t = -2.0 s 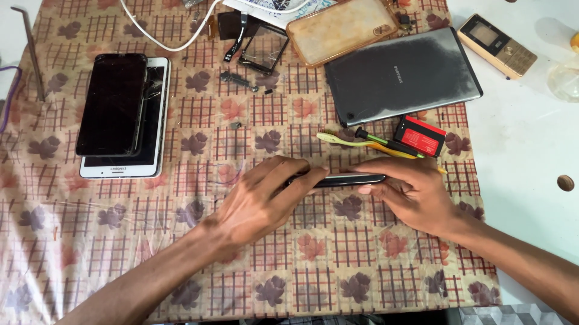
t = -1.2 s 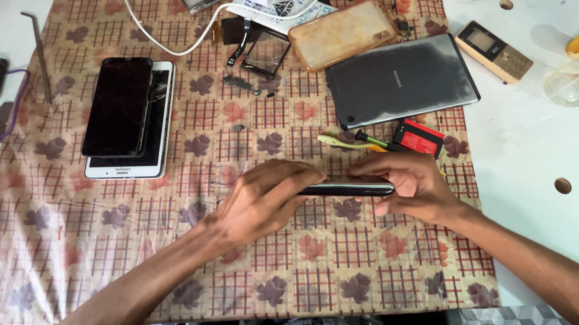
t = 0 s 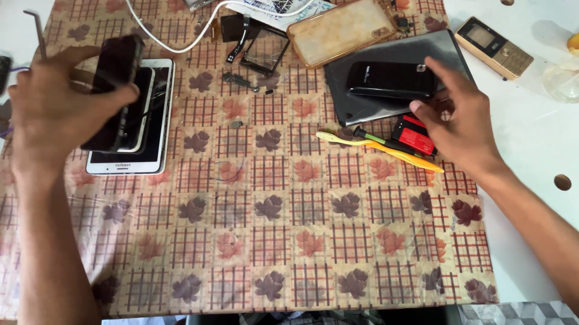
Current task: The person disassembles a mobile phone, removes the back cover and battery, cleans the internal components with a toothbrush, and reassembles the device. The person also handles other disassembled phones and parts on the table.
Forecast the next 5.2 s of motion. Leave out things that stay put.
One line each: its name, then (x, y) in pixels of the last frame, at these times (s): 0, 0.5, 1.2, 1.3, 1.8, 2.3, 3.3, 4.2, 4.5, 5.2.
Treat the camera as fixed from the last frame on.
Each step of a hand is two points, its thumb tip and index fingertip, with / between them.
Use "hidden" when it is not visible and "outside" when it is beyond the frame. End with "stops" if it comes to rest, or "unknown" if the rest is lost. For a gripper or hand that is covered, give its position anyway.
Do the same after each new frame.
small glossy black phone: (392, 80) (379, 89) stops
black smartphone with exposed internals: (113, 92) (183, 106) (257, 139) (263, 134) (280, 94) (282, 80) stops
white phone housing with black back: (138, 113) (138, 113) (138, 113) (138, 113) (138, 113) (138, 113) (136, 107) (145, 108) (151, 111) (277, 190)
black phone chassis: hidden hidden hidden hidden hidden hidden hidden (137, 121) (143, 122) (275, 210)
yellow toothbrush: (379, 147) (379, 147) (379, 147) (374, 144) (374, 142) (375, 156) stops
left hand: (123, 92)/(97, 53) (162, 65)/(212, 73) (249, 123)/(238, 98) (251, 130)/(242, 92) (292, 148)/(261, 75) (164, 97)/(117, 51) (153, 109)/(129, 87) (167, 114)/(142, 87) (175, 123)/(141, 115) (287, 203)/(310, 173)
right hand: (416, 108)/(426, 63) (397, 119)/(411, 81) (379, 149)/(388, 125) (380, 151)/(386, 133) (379, 157)/(377, 144) (378, 160)/(378, 148) (378, 160)/(378, 149) (378, 167)/(375, 153) (380, 167)/(376, 154) (347, 212)/(343, 184)

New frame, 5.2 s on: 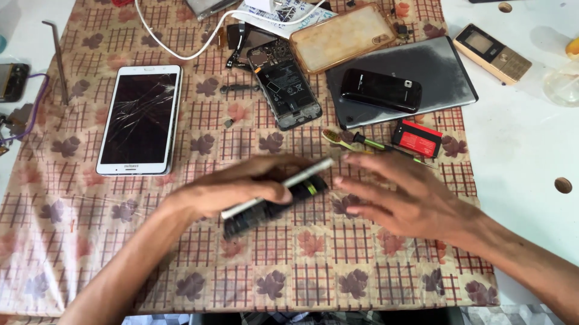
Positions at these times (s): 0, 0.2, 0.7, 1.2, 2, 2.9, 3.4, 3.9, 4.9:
white phone housing with black back: (277, 188) (298, 218) (295, 212) (295, 204) (242, 148) stops
black phone chassis: (276, 208) (291, 234) (301, 236) (321, 254) (328, 218) (324, 193) (329, 197) (330, 207) (337, 213)
black and yellow battery: (303, 191) (324, 217) (323, 221) (326, 239) (342, 203) (338, 189) (349, 189) (335, 161) (323, 161)
blue main circuit board: hidden (258, 247) (273, 246) (294, 263) (271, 211) (273, 194) hidden hidden hidden
narrow blue L-shaped circuit board: hidden hidden hidden hidden hidden hidden (385, 188) (372, 189) (366, 201)
left hand: (287, 201)/(310, 173) (306, 235)/(328, 206) (307, 207)/(314, 205) (303, 193)/(307, 168) (239, 136)/(241, 123) (285, 231)/(304, 168) (290, 229)/(306, 177) (286, 226)/(311, 182) (294, 242)/(321, 198)
right hand: (347, 211)/(342, 183) (339, 233)/(341, 205) (346, 218)/(350, 210) (340, 233)/(331, 229) (349, 241)/(330, 200) (341, 213)/(338, 176) (350, 198)/(344, 177) (366, 170)/(352, 142) (371, 207)/(360, 198)

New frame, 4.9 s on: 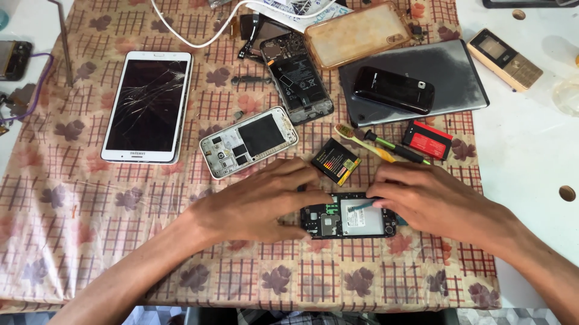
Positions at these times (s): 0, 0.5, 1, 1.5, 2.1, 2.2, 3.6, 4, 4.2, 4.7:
right hand: (381, 210)/(370, 199) (384, 214)/(374, 203) (412, 237)/(381, 217) (405, 228)/(385, 215) (403, 237)/(378, 206) (402, 235)/(381, 206) (400, 235)/(374, 200) (398, 237)/(374, 201) (404, 237)/(377, 202) (392, 227)/(374, 205)

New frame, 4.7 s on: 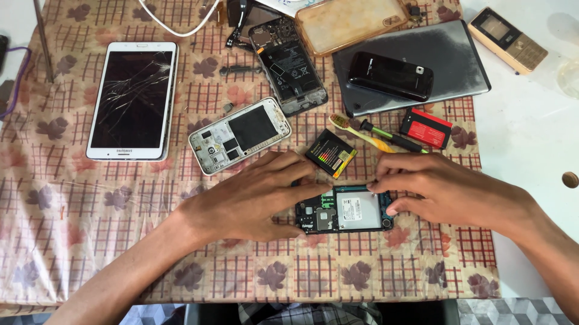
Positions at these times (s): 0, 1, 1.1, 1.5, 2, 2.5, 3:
narrow blue L-shaped circuit board: (375, 190) (377, 191) (377, 189) (376, 192) (376, 195) (357, 189) (358, 192)
left hand: (296, 241)/(325, 187) (308, 256)/(328, 193) (309, 255)/(332, 188) (307, 257)/(330, 190) (304, 249)/(336, 201) (316, 243)/(335, 180) (314, 245)/(339, 180)
right hand: (387, 219)/(369, 197) (389, 214)/(367, 192) (386, 215)/(366, 192) (389, 228)/(368, 196) (369, 210)/(365, 197) (389, 219)/(373, 186) (375, 206)/(371, 187)

